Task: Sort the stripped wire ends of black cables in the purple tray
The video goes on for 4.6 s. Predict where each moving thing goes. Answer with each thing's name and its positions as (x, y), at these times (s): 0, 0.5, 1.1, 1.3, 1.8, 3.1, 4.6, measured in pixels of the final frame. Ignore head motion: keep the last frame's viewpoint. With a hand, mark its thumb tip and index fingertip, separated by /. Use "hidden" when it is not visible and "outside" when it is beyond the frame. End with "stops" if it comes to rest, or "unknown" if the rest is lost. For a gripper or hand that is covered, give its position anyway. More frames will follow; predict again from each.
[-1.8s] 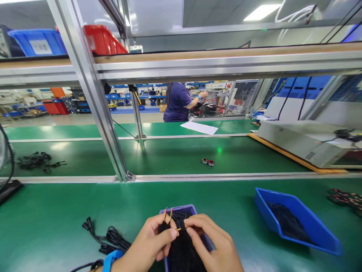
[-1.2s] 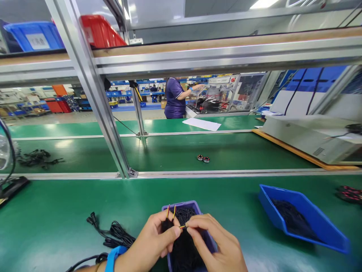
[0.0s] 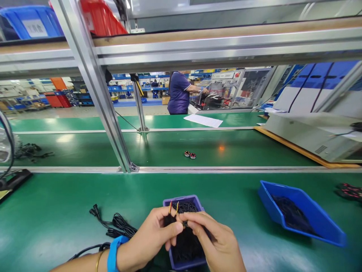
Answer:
left hand: (187, 221)/(182, 225) (187, 221)/(180, 227) (187, 221)/(180, 228) (187, 221)/(179, 229) (187, 231)/(182, 225) (186, 217)/(180, 223) (187, 221)/(182, 228)
right hand: (190, 218)/(181, 218) (192, 212)/(188, 209) (194, 217)/(186, 219) (193, 218)/(183, 219) (190, 220)/(187, 229) (193, 215)/(187, 218) (194, 214)/(191, 219)

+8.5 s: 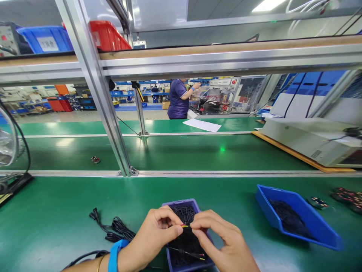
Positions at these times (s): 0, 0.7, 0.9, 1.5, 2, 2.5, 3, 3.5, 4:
small bunch of black cables with stripped ends: (182, 227) (184, 230) (184, 230) (184, 230) (185, 231) (185, 232) (186, 243) (184, 236) (185, 237)
left hand: (186, 225)/(182, 227) (188, 227)/(182, 234) (188, 227)/(183, 235) (188, 227)/(183, 235) (188, 230)/(182, 235) (186, 230)/(182, 236) (184, 242)/(186, 245) (187, 237)/(182, 240) (188, 235)/(181, 239)
right hand: (195, 225)/(190, 231) (195, 222)/(190, 227) (194, 222)/(188, 228) (195, 224)/(189, 231) (194, 225)/(189, 233) (192, 228)/(189, 237) (190, 242)/(192, 240) (187, 225)/(194, 231) (185, 225)/(186, 232)

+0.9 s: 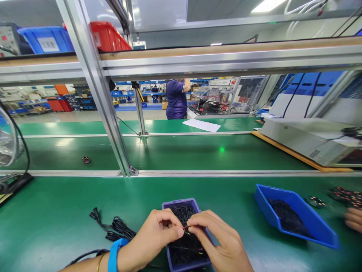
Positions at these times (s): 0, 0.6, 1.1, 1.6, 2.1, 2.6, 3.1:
small bunch of black cables with stripped ends: (184, 229) (184, 229) (185, 230) (184, 230) (186, 241) (184, 235) (185, 235)
left hand: (188, 226)/(183, 234) (188, 226)/(183, 233) (188, 229)/(182, 234) (186, 229)/(182, 234) (184, 241)/(186, 243) (187, 236)/(182, 238) (188, 234)/(181, 237)
right hand: (194, 221)/(188, 227) (195, 223)/(189, 230) (194, 223)/(189, 232) (192, 227)/(189, 236) (190, 240)/(192, 238) (187, 224)/(194, 229) (185, 223)/(186, 231)

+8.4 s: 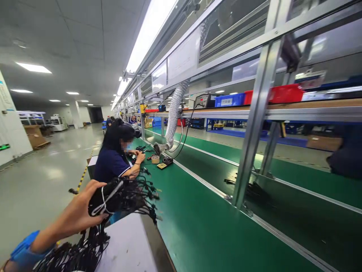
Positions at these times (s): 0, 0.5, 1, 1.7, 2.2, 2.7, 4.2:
large bundle of black cables: (119, 196) (201, 219) (196, 224) (204, 235) (207, 231) (204, 230) (207, 193)
white tie strip: (102, 206) (196, 205) (190, 217) (195, 201) (273, 222) outside outside
left hand: (105, 208)/(109, 187) (187, 214)/(191, 195) (180, 239)/(188, 209) (179, 251)/(190, 210) (179, 224)/(190, 210) (176, 224)/(191, 208) (205, 190)/(207, 180)

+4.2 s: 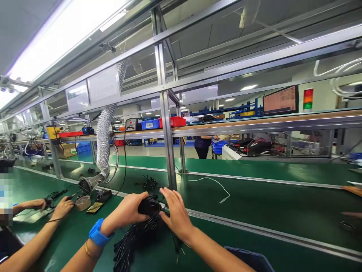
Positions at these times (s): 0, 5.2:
large bundle of black cables: (147, 215) (166, 220)
left hand: (145, 213)/(146, 201) outside

